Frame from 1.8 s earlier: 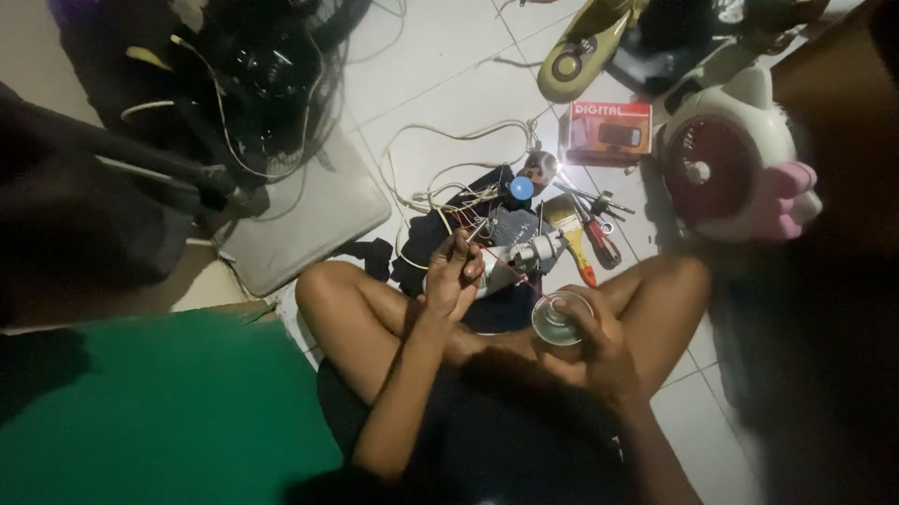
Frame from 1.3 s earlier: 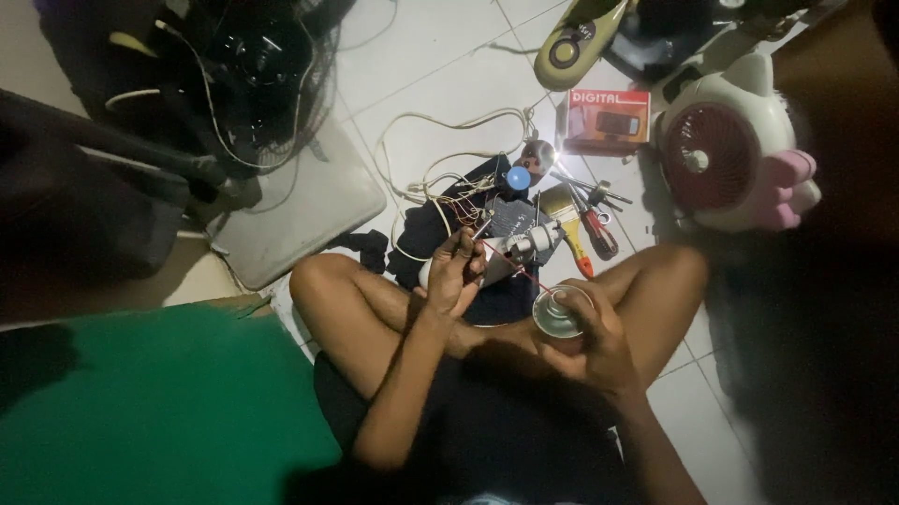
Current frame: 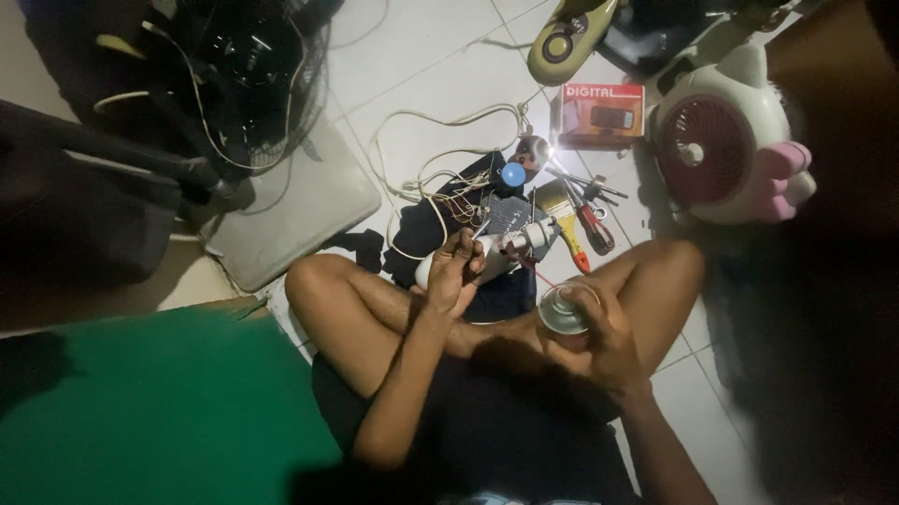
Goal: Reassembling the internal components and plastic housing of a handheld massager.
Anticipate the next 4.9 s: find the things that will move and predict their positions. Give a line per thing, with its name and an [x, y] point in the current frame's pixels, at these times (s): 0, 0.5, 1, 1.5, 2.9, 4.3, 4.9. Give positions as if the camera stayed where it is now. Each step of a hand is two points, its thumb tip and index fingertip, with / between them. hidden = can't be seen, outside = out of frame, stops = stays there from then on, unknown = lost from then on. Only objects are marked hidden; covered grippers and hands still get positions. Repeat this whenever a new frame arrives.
spray can with red straw: [567, 314] [576, 296] [626, 146] [603, 140] [590, 152] stops
white curved plastic housing: [489, 260] [489, 260] [489, 260] [489, 260] [454, 257] [495, 326] [499, 330]
white plastic pivot bracket: [537, 237] [537, 237] [537, 237] [537, 237] [529, 225] [513, 212] [521, 217]
small metal bolt: [480, 229] [481, 232] [474, 242] [470, 246] [546, 269] [518, 272] [523, 271]
left hand: [466, 239]/[470, 234] [466, 240]/[471, 235] [462, 246]/[467, 242] [462, 248]/[464, 244] [517, 267]/[491, 227] [526, 267]/[501, 244] [533, 275]/[507, 253]
right hand: [539, 339]/[563, 291] [554, 301]/[594, 253] [597, 143]/[653, 82] [583, 130]/[613, 104] [542, 281]/[556, 275] [518, 277]/[526, 272] [517, 281]/[525, 279]

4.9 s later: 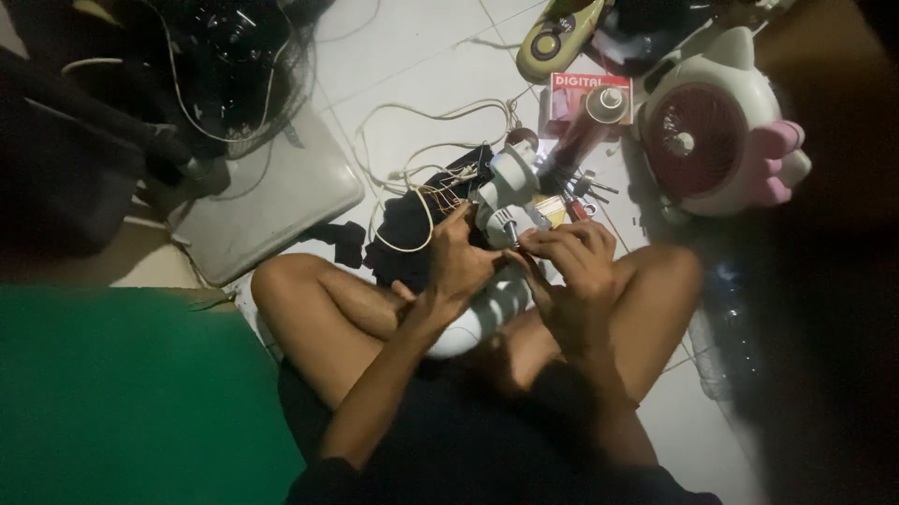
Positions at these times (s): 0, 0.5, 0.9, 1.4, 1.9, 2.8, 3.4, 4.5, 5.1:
white curved plastic housing: [487, 306] [483, 287] [461, 231] [461, 266] [459, 271] [460, 278] [490, 244] [529, 299] [528, 320]
white plastic pivot bracket: [511, 174] [506, 188] [497, 219] [499, 224] [500, 230] [509, 239] [584, 189] [588, 165] [562, 181]
small metal bolt: [514, 236] [519, 236] [517, 242] [506, 252] hidden hidden hidden hidden hidden
left hand: [525, 247]/[497, 222] [523, 229]/[492, 205] [500, 235]/[482, 204] [504, 243]/[483, 217] [505, 241]/[485, 224] [522, 253]/[490, 234] [454, 256]/[452, 221] [520, 246]/[528, 216] [559, 224]/[558, 214]
right hand: [507, 248]/[516, 244] [517, 244]/[526, 234] [514, 248]/[520, 241] [507, 258]/[512, 252] [516, 251]/[516, 264] [507, 265]/[522, 228] [563, 233]/[566, 199] [615, 207]/[555, 193] [589, 228]/[553, 213]

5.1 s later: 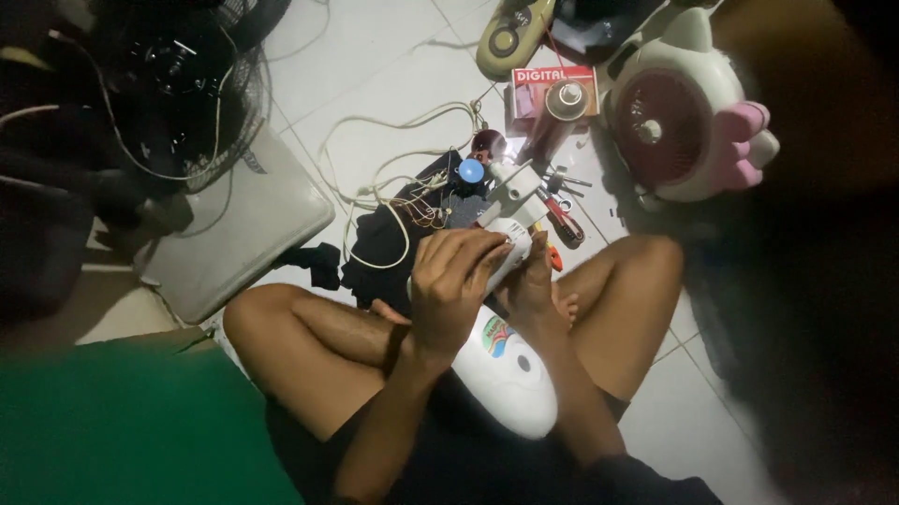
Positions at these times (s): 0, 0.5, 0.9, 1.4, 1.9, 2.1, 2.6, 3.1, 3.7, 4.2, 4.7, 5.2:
white curved plastic housing: [492, 344] [492, 340] [491, 340] [501, 346] [498, 343] [492, 319] [507, 316] [447, 280] [435, 281] [444, 279] stops
white plastic pivot bracket: [517, 195] [513, 196] [511, 193] [521, 185] [520, 185] [532, 183] [426, 227] [449, 196] [431, 201] [445, 197] [452, 200] [443, 190]
left hand: [509, 246]/[507, 236] [500, 251]/[500, 240] [500, 256]/[496, 240] [505, 272]/[500, 236] [496, 271]/[499, 239] [394, 234]/[421, 199] [400, 225]/[422, 218] [462, 241]/[432, 214] [437, 233]/[424, 221] [456, 230]/[435, 221] stops
right hand: [550, 239]/[513, 226] [545, 238]/[509, 222] [539, 243]/[508, 221] [548, 227]/[520, 210] [549, 222]/[509, 220] [547, 243]/[538, 211] [447, 267]/[466, 223] [452, 230]/[467, 208] [436, 244]/[448, 209] [458, 232]/[461, 223] [469, 234]/[467, 220] [486, 232]/[487, 222]

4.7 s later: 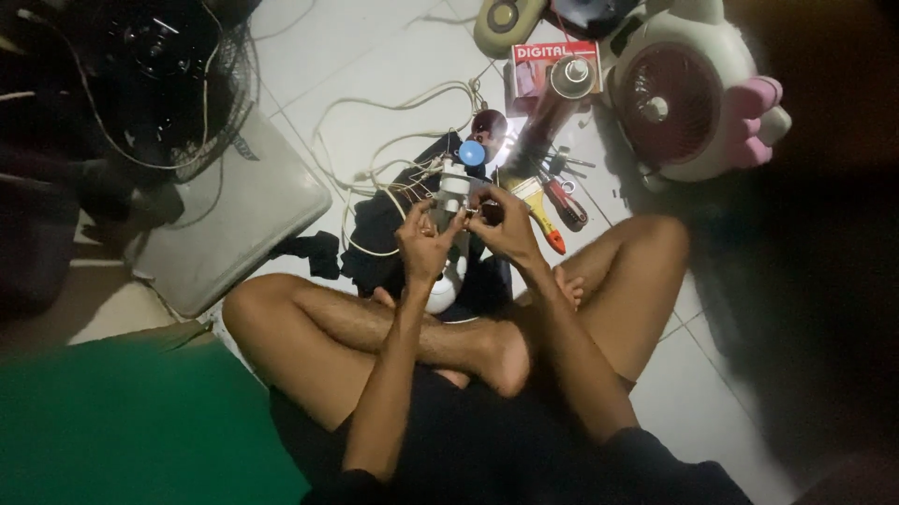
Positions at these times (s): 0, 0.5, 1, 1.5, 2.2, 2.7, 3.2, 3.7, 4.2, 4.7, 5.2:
white curved plastic housing: [448, 271] [445, 264] [449, 260] [431, 243] stops
small metal bolt: [471, 212] [477, 207] [494, 242] [459, 282] [459, 286] [459, 284] [455, 278] [470, 268] [484, 260] [541, 233] [518, 232]
left hand: [464, 214]/[439, 203] [460, 209]/[437, 200] [427, 226]/[427, 233] [417, 244]/[461, 216] [421, 264]/[460, 216] [426, 257]/[453, 214] [430, 259]/[435, 205] [473, 260]/[457, 209] [476, 266]/[473, 239] [423, 261]/[420, 247] [471, 279]/[478, 278]
right hand: [473, 218]/[471, 203] [491, 215]/[492, 204] [503, 251]/[508, 235] [483, 293]/[481, 288] [492, 329]/[480, 291] [486, 306]/[478, 286] [459, 291]/[457, 274] [468, 272]/[465, 267] [480, 266]/[476, 264] [542, 233]/[539, 229] [521, 241]/[526, 233]

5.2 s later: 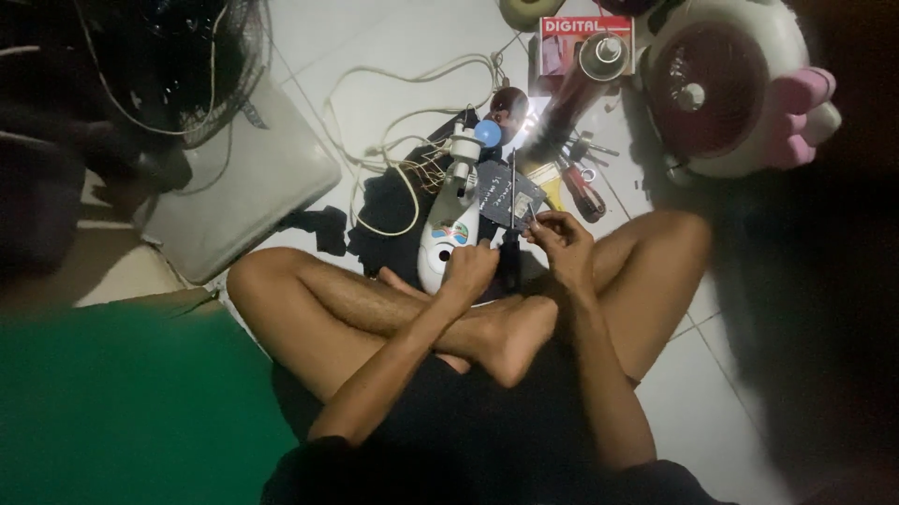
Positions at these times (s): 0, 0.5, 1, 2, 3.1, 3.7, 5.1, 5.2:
small metal bolt: [532, 216] [523, 212] [473, 222] stops
left hand: [480, 260]/[487, 260] [480, 255]/[487, 245] [463, 223]/[459, 210] [472, 228]/[464, 220] stops
right hand: [535, 226]/[541, 218] [525, 225]/[531, 214] [484, 240]/[485, 231] [489, 232]/[490, 223] [487, 229]/[488, 248] [486, 233]/[483, 238] [482, 234]/[483, 239] [486, 230]/[484, 247]

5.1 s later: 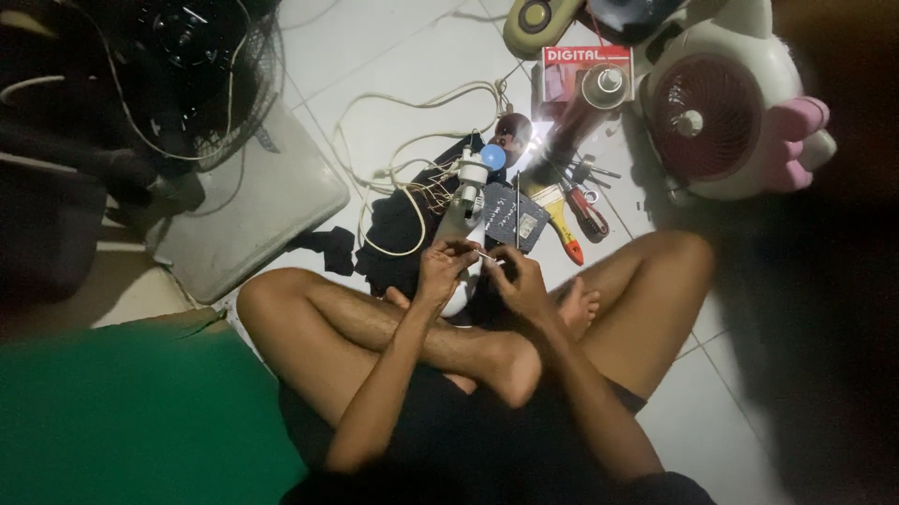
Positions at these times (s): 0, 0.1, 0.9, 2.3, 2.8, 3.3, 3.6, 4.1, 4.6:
white curved plastic housing: [455, 252] [455, 252] [455, 252] [458, 273] [464, 277] stops
white plastic pivot bracket: [472, 170] [472, 170] [472, 170] [487, 170] [531, 190] [527, 240] [500, 230] [480, 262] [478, 276]
left hand: [482, 258]/[470, 244] [482, 258]/[470, 245] [453, 233]/[452, 224] [507, 221]/[492, 191] [492, 242]/[466, 183] [491, 264]/[489, 252] [468, 258]/[462, 247] [452, 252]/[466, 242] [453, 255]/[465, 240]
right hand: [489, 260]/[491, 264] [493, 256]/[492, 272] [524, 171]/[534, 165] [468, 167]/[475, 156] [554, 149]/[537, 146] [570, 193]/[523, 185] [548, 210]/[516, 196] [486, 305]/[493, 240] [517, 304]/[507, 257]

